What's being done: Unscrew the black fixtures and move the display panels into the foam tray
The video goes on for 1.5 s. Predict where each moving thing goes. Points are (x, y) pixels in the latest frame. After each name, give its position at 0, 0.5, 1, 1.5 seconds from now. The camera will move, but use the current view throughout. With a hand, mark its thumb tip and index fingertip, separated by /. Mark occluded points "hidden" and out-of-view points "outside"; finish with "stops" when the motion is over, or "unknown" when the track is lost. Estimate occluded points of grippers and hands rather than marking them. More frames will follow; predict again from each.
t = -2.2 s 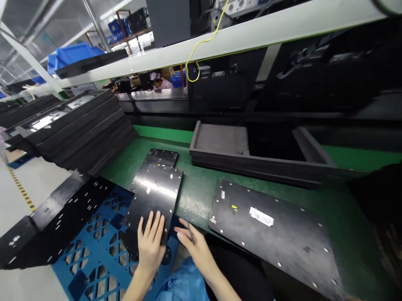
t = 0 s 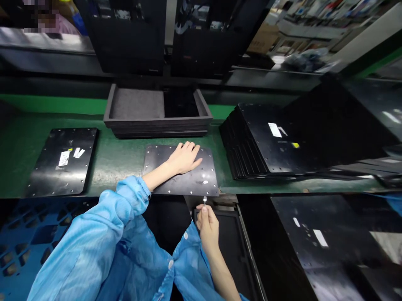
metal pry tool: (205, 203) (211, 202) (214, 196) hidden
left hand: (201, 159)/(198, 147) (196, 192)/(200, 162) (188, 177)/(190, 168) (187, 171)/(188, 166)
right hand: (204, 207)/(197, 210) (215, 207)/(212, 211) (213, 200)/(212, 200) (180, 186)/(177, 180)

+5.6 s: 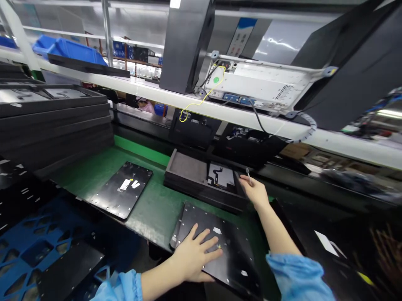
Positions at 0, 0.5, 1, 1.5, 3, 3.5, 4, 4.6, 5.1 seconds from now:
metal pry tool: (249, 177) (260, 275) (261, 283) (260, 283) (278, 276) (236, 250) (234, 244) (240, 225) (226, 247)
black fixture with small white stickers: (217, 249) (217, 246) (216, 245) (216, 246) (217, 245) (212, 238) stops
left hand: (218, 285)/(223, 252) (200, 270)/(202, 230) (193, 268)/(184, 218) (192, 268)/(185, 219) (192, 269)/(185, 219) (194, 271)/(185, 219) stops
right hand: (241, 178)/(241, 178) (248, 264)/(253, 265) (248, 267)/(251, 271) (249, 268)/(253, 275) (266, 272)/(276, 267) (236, 229)/(230, 241) (223, 230)/(220, 234) (239, 226)/(239, 232) (210, 226)/(208, 232)

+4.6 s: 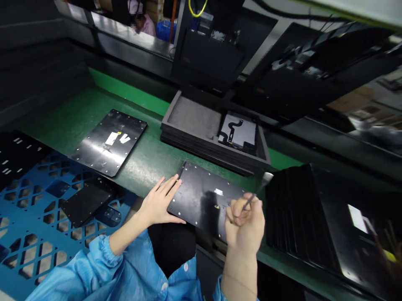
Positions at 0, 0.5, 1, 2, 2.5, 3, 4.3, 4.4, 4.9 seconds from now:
metal pry tool: (252, 196) (226, 213) (220, 218) stops
right hand: (250, 198)/(247, 202) (210, 191)/(206, 195) (202, 196)/(202, 194) (200, 191)/(205, 201) stops

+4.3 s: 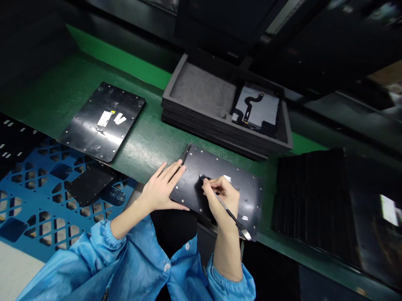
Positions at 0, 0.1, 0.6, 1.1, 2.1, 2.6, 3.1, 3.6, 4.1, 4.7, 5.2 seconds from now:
metal pry tool: (225, 207) (225, 207) (226, 207) (226, 207) (226, 208) (227, 208) (227, 208) (225, 208) (226, 209) (232, 208) (271, 246)
right hand: (204, 179)/(210, 192) (204, 179)/(210, 192) (204, 179)/(210, 192) (204, 179)/(210, 191) (206, 178)/(212, 191) (206, 180)/(212, 192) (205, 180)/(211, 194) (204, 180)/(210, 192) (205, 180)/(212, 194) (210, 178)/(215, 190) (269, 214)/(265, 207)

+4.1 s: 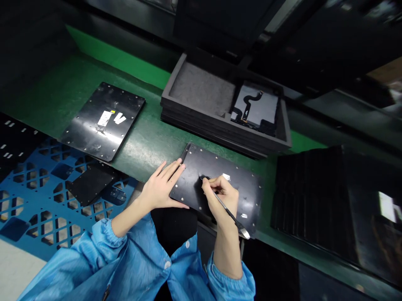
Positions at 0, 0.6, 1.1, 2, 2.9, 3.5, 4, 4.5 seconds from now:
metal pry tool: (225, 207) (231, 206) (270, 243) (259, 237) (298, 248) (269, 256) (275, 271) (278, 274)
black fixture with small white stickers: (217, 189) (217, 189) (219, 190) (220, 192) (200, 198) (165, 128) (198, 167) (219, 191)
left hand: (189, 211)/(185, 165) (189, 210)/(184, 165) (188, 209)/(184, 166) (181, 192)/(180, 163) (151, 194)/(153, 194) (152, 165)/(138, 165) unknown
right hand: (204, 178)/(211, 192) (209, 177)/(214, 188) (268, 212)/(264, 204) (260, 214)/(259, 204) (301, 218)/(282, 197) (276, 230)/(258, 215) (291, 240)/(257, 216) (276, 245)/(272, 223)

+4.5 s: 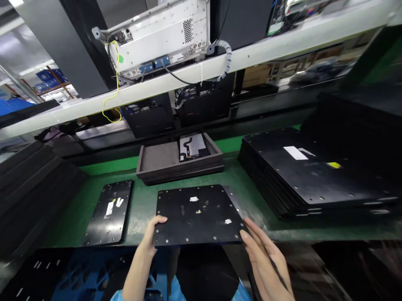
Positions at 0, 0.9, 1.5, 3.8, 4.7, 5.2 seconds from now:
metal pry tool: (271, 261) (252, 237) outside (392, 278) (368, 232) (279, 245)
black fixture with small white stickers: (199, 215) (205, 212) (204, 221) (346, 185) (317, 156) (336, 171)
left hand: (165, 219)/(168, 213) (180, 211)/(167, 198) (173, 215)/(167, 201) (286, 194)/(275, 205) (291, 165)/(262, 153) (268, 219)/(245, 186)
right hand: (245, 232)/(246, 217) (232, 219)/(242, 204) (295, 264)/(281, 248) outside/(392, 232) (349, 185)/(337, 211) (337, 215)/(330, 231)

